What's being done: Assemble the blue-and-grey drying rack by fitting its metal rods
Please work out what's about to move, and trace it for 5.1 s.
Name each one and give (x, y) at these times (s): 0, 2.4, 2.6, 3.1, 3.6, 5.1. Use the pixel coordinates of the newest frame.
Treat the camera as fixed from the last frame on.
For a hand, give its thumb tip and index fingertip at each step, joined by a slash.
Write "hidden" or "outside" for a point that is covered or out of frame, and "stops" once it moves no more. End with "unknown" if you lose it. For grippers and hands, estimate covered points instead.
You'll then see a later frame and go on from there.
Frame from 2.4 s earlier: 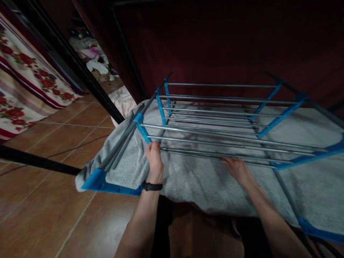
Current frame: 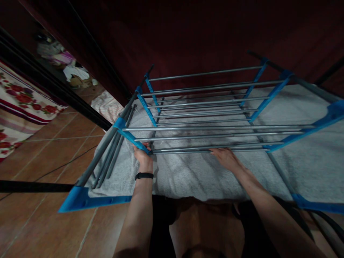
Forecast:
thin metal rod: (206, 148) (209, 146) (211, 147) (204, 145) (201, 143) (199, 144)
right hand: (213, 153)/(208, 152) (218, 159)/(214, 149) (243, 158)/(238, 158) (272, 156)/(270, 153) (268, 154)/(267, 152) (260, 150)/(267, 150)

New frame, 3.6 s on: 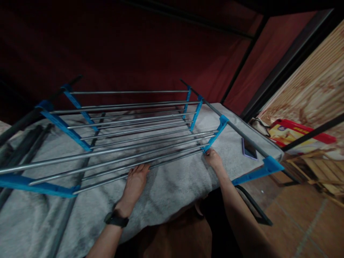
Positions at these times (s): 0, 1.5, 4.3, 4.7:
left hand: (148, 171)/(150, 168) (146, 171)/(150, 168) (73, 194)/(73, 196) (77, 191)/(79, 186)

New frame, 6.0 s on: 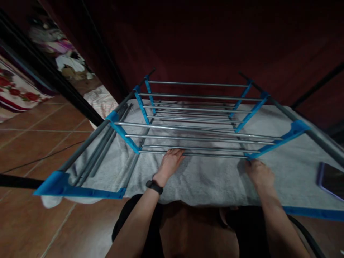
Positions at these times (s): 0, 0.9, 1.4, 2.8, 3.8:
left hand: (184, 157)/(185, 152) (170, 151)/(172, 147) (172, 151)/(176, 149) (140, 147)/(143, 149) (130, 148)/(136, 145)
right hand: (247, 163)/(252, 165) (213, 154)/(212, 150) (214, 153)/(213, 150) (205, 153)/(204, 150) (205, 153)/(206, 151)

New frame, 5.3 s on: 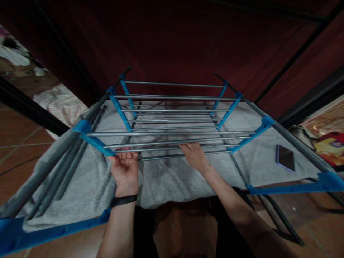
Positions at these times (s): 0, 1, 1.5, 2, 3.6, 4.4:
left hand: (108, 154)/(119, 152) (110, 156)/(113, 156) (114, 151)/(116, 154) (115, 153)/(114, 158) stops
right hand: (183, 151)/(179, 148) (109, 158)/(114, 153) (107, 158)/(115, 155) (115, 156)/(119, 155) (125, 158)/(126, 151) (136, 155)/(138, 154)

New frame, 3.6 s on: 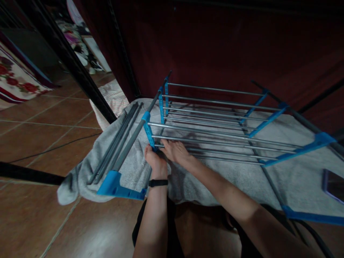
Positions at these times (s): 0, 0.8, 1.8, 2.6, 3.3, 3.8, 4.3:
blue-and-grey drying rack: (207, 125) (207, 123) (208, 126) (234, 129) (240, 127) (243, 126) (245, 126)
left hand: (150, 144)/(152, 146) (151, 145)/(152, 148) (150, 144)/(147, 145) (207, 159)/(215, 157) (272, 142)/(265, 140) (283, 139)/(272, 136) (283, 139)/(272, 136)
right hand: (162, 149)/(162, 144) (171, 149)/(171, 149) (183, 153)/(177, 149) (307, 150)/(306, 140) (305, 146)/(301, 138) (308, 145)/(302, 137) (310, 144)/(307, 136)

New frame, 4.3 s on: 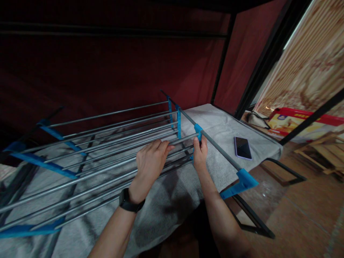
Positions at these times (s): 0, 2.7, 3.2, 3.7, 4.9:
blue-and-grey drying rack: (138, 150) (99, 164) (99, 164) (119, 158) (118, 156)
left hand: (172, 148)/(168, 146) (108, 177)/(107, 171) (108, 183)/(111, 171) (116, 197)/(123, 184) (126, 193)/(123, 192)

